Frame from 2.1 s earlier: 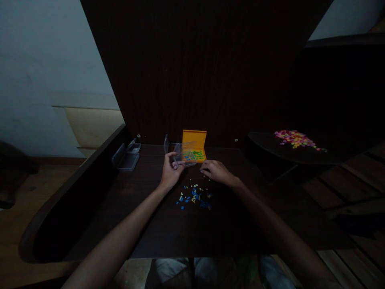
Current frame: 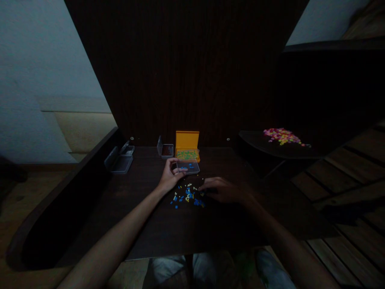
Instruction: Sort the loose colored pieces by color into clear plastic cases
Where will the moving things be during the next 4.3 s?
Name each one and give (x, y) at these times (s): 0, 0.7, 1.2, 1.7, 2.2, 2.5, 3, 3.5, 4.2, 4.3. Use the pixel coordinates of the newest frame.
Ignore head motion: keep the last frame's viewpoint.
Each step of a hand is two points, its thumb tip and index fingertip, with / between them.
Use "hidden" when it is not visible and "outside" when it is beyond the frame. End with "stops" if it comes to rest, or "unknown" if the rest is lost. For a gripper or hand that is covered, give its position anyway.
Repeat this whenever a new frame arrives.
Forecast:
left hand: (187, 173)/(177, 162) (186, 173)/(177, 162) (185, 172)/(177, 161) (186, 173)/(177, 162) (185, 172)/(177, 162) (185, 172)/(177, 162) (186, 172)/(177, 161) (187, 174)/(179, 162) (194, 179)/(185, 166) (193, 178)/(184, 165)
right hand: (208, 194)/(199, 192) (208, 192)/(200, 191) (209, 192)/(204, 192) (211, 192)/(208, 192) (211, 192)/(207, 192) (210, 193)/(205, 193) (209, 192)/(205, 194) (203, 180)/(201, 182) (193, 170)/(191, 171) (193, 170)/(190, 170)

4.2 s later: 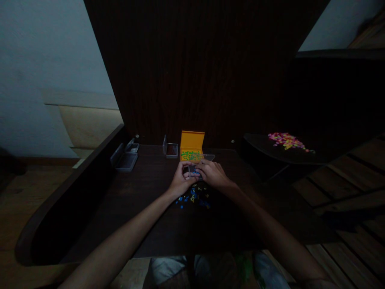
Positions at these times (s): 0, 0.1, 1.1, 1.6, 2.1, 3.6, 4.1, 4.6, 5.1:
pinch of small blue pieces: hidden hidden hidden hidden hidden (209, 198) (211, 192) (196, 170) hidden
left hand: (200, 179)/(190, 166) (199, 179)/(190, 166) (193, 174)/(184, 162) (193, 174)/(185, 162) (193, 175)/(185, 163) (193, 175)/(185, 163) (194, 175)/(187, 163) (198, 179)/(191, 164) (199, 180)/(192, 166)
right hand: (198, 170)/(195, 171) (199, 170)/(195, 170) (209, 207)/(204, 205) (214, 204)/(206, 202) (206, 202)/(205, 203) (214, 202)/(208, 202) (213, 193)/(209, 194) (198, 171)/(195, 171) (196, 176)/(192, 174)

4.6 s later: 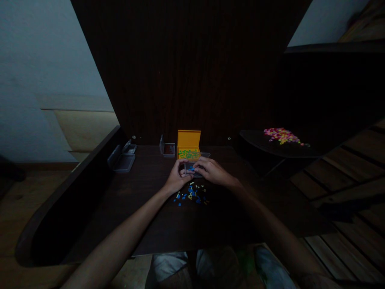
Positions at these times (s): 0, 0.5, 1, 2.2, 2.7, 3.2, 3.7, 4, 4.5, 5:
right hand: (195, 169)/(192, 170) (193, 174)/(189, 173) (205, 186)/(203, 187) (207, 182)/(206, 183) (203, 170)/(202, 170) (203, 191)/(202, 191) (203, 205)/(197, 203) (200, 205)/(196, 203) (203, 200)/(199, 202) (198, 183)/(197, 184)

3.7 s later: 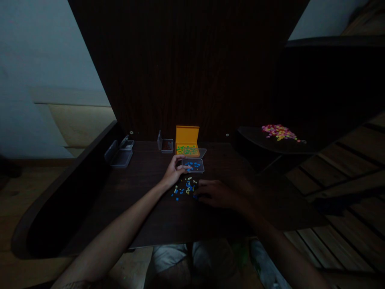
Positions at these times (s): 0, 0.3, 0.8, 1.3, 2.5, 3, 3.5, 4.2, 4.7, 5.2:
right hand: (201, 200)/(194, 198) (197, 200)/(193, 198) (200, 195)/(197, 196) (196, 178)/(195, 179) (194, 177)/(192, 177) (197, 190)/(196, 190) (201, 189)/(199, 188) (191, 168)/(190, 169) (190, 167)/(189, 168) (194, 188)/(195, 190)

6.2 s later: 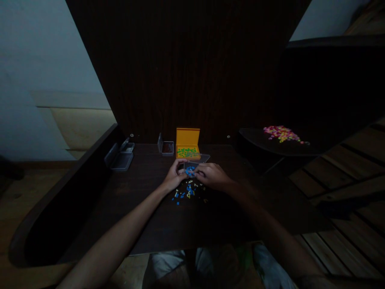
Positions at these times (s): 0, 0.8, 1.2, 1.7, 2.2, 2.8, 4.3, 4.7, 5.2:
right hand: (195, 175)/(196, 175) (195, 171)/(194, 173) (198, 174)/(195, 174) (200, 189)/(195, 190) (198, 190)/(197, 192) (202, 176)/(200, 178) (195, 194)/(193, 194) (197, 192)/(196, 193) (198, 193)/(195, 193)

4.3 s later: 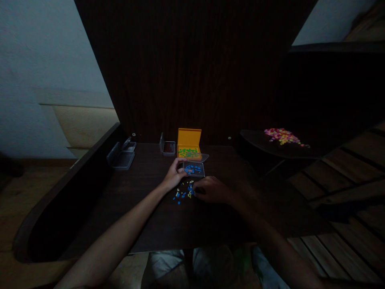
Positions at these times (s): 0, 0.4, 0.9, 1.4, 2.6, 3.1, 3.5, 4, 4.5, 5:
right hand: (196, 195)/(194, 195) (198, 192)/(196, 193) (199, 194)/(196, 193) (200, 196)/(198, 195) (198, 171)/(195, 171) (196, 170)/(193, 170) (200, 171)/(196, 170) (196, 193)/(194, 191) (195, 195)/(191, 192) (195, 196)/(193, 195)

